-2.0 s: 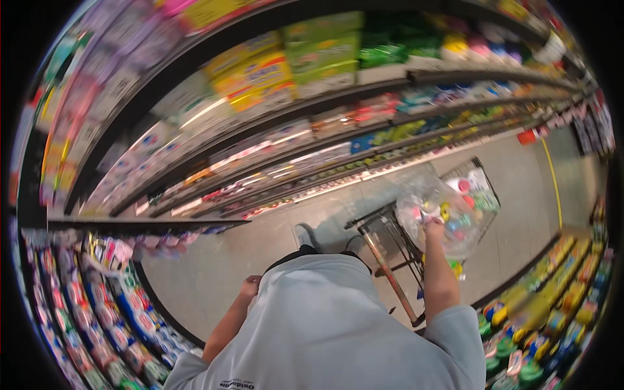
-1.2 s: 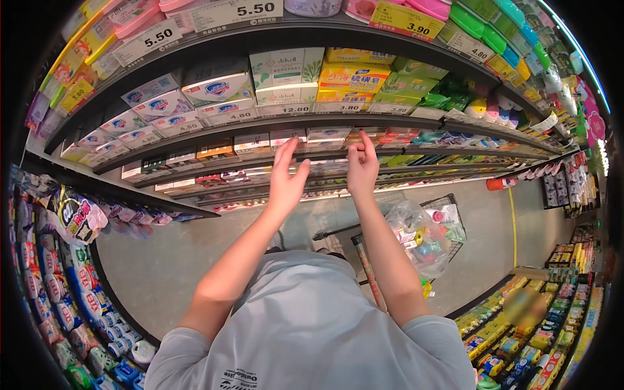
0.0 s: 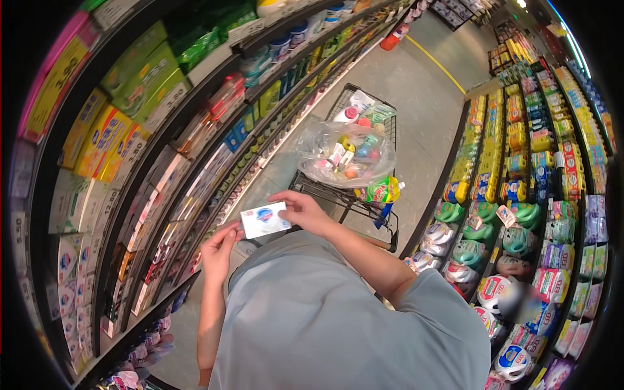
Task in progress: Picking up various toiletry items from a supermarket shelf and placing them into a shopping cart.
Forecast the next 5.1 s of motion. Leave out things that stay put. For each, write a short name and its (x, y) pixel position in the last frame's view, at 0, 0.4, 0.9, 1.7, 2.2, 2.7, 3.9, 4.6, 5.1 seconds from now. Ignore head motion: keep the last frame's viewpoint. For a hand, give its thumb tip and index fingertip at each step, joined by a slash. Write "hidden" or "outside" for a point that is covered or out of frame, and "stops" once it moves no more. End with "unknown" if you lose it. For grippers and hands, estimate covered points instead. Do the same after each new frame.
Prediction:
white soap box with blue logo: (265, 220) (357, 152) (339, 160) hidden hidden hidden hidden hidden hidden
white and yellow soap box: hidden hidden hidden (171, 234) (171, 234) (176, 235) (236, 238) (348, 173) hidden
left hand: (233, 234)/(233, 223) (225, 289)/(226, 288) (235, 307)/(234, 305) (225, 292)/(228, 291) (167, 252)/(161, 247) (170, 245)/(166, 241) (211, 249)/(207, 236) (225, 289)/(225, 289) (234, 290)/(235, 289)
right hand: (282, 212)/(273, 195) (355, 157)/(359, 151) (335, 178)/(339, 174) (342, 162)/(341, 160) (197, 239)/(187, 223) (186, 238)/(183, 217) (246, 228)/(237, 215) (352, 167)/(357, 167) (345, 176)/(349, 178)

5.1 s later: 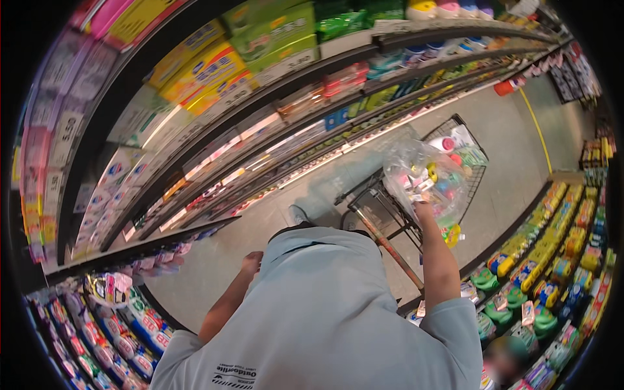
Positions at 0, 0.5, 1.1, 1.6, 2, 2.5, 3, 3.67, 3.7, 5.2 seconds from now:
white and yellow soap box: hidden hidden (258, 166) (255, 169) (263, 185) (294, 200) (426, 192) (412, 199) (412, 199) hidden
wire shopping cart: (417, 193) (417, 193) (417, 193) (417, 193) (417, 193) (417, 193) (417, 193) (425, 190) (426, 190) (448, 174)
left hand: (262, 253)/(263, 252) (246, 221)/(250, 220) (243, 163)/(247, 163) (240, 168)/(247, 168) (245, 190)/(252, 191) (273, 203)/(276, 197) (333, 224)/(339, 215) (370, 235)/(363, 222) (371, 234)/(364, 222) (262, 149)/(262, 152)
right hand: (413, 200)/(415, 203) (416, 179)/(415, 178) (269, 178)/(268, 153) (264, 178)/(264, 156) (276, 185)/(282, 178) (309, 200)/(315, 185) (427, 196)/(429, 194) (423, 204)/(435, 203) (424, 204)/(436, 202) (419, 211)/(420, 207)

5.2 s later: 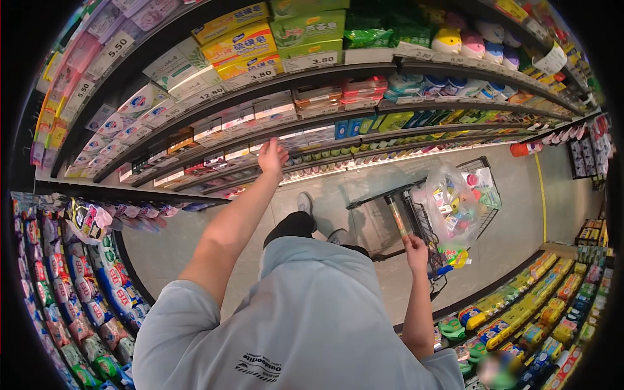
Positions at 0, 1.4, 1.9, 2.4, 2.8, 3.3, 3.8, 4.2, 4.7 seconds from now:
white and blue soap box: (290, 141) (303, 163) (318, 178) (390, 211) (465, 221) (449, 225) (450, 225) hidden hidden
left hand: (274, 139)/(273, 142) (282, 153)/(291, 163) (303, 172)/(302, 168) (325, 182)/(329, 181) (283, 185)/(283, 187) (290, 198)/(289, 201) (280, 216)/(280, 216) (268, 225)/(268, 226) (297, 148)/(294, 139)
right hand: (406, 240)/(408, 236) (310, 169)/(317, 164) (332, 178)/(337, 176) (405, 217)/(408, 207) (466, 224)/(469, 225) (441, 228)/(445, 230) (441, 238)/(443, 238) (454, 199)/(452, 197) (335, 143)/(340, 131)

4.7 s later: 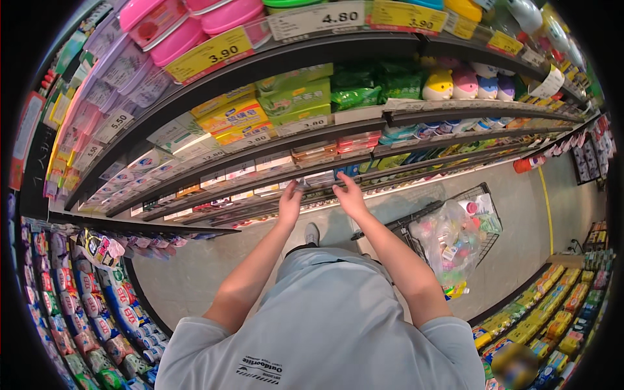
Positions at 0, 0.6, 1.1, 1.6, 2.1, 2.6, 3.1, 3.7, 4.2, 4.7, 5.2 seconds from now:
white and blue soap box: (319, 178) (320, 183) (345, 217) (425, 253) (450, 249) (481, 244) stops
wire shopping cart: (450, 246) (450, 246) (450, 246) (450, 246) (450, 246) (446, 247) (449, 250) (461, 243) (477, 242) (483, 235) (479, 232)
left hand: (298, 190)/(295, 181) (306, 195)/(306, 186) (331, 209)/(331, 203) (363, 236)/(366, 235) (365, 244)/(368, 240) (379, 268)/(387, 258) (401, 282)/(403, 268) (424, 279)/(421, 265) (379, 219)/(378, 210) (304, 163)/(291, 148) (301, 162)/(292, 150)
right hand: (334, 187)/(338, 174) (333, 189)/(339, 177) (359, 217)/(366, 217) (435, 261)/(440, 257) (451, 261)/(455, 258) (435, 280)/(448, 273) (432, 289)/(433, 287) (428, 286)/(429, 281) (447, 273)/(451, 276) (455, 267)/(458, 268) (416, 226)/(415, 218)

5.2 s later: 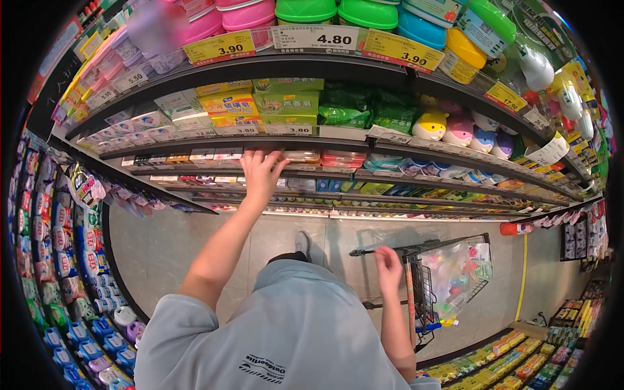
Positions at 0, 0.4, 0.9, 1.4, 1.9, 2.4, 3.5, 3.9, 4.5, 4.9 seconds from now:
orange soap in clear case: (299, 157) (314, 190) (341, 218) (361, 234) (425, 259) (460, 281) (445, 263) (446, 261) (446, 261) hidden
clear plastic bag: (451, 279) (451, 279) (451, 279) (451, 279) (451, 279) (451, 279) (467, 286) (446, 276) (453, 276) (453, 271)
left hand: (287, 162)/(282, 149) (295, 210)/(295, 190) (339, 226)/(342, 209) (353, 235)/(361, 225) (382, 249)/(395, 233) (436, 283)/(439, 278) (463, 257)/(468, 254) (452, 240)/(445, 242) (445, 243)/(442, 234) (379, 230)/(377, 231)
right hand: (380, 256)/(381, 248) (327, 204)/(340, 178) (358, 219)/(360, 211) (362, 241)/(367, 236) (427, 270)/(430, 258) (455, 286)/(461, 294) (438, 258)/(443, 266) (414, 271)/(419, 268) (425, 264)/(426, 256) (448, 283)/(448, 279)

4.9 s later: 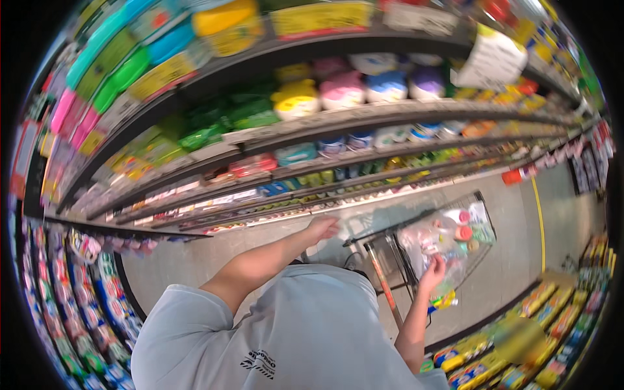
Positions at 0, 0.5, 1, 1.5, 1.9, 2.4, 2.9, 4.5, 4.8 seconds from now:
pink soap in clear case: (253, 165) (253, 165) (250, 170) (256, 168) (240, 177) (270, 210) (322, 236) (433, 242) (436, 244)
left hand: (338, 219)/(339, 220) (266, 228)/(272, 227) (242, 190)/(233, 174) (249, 181)/(245, 167) (240, 204)/(228, 180) (260, 221)/(255, 201) (304, 236)/(310, 217) (280, 262)/(279, 263) (264, 273)/(265, 274)
right hand: (434, 259)/(434, 254) (329, 225)/(326, 218) (269, 180)/(279, 156) (272, 173)/(282, 156) (260, 186)/(264, 167) (288, 222)/(303, 204) (346, 244)/(349, 233) (419, 242)/(427, 239) (448, 250)/(450, 248)

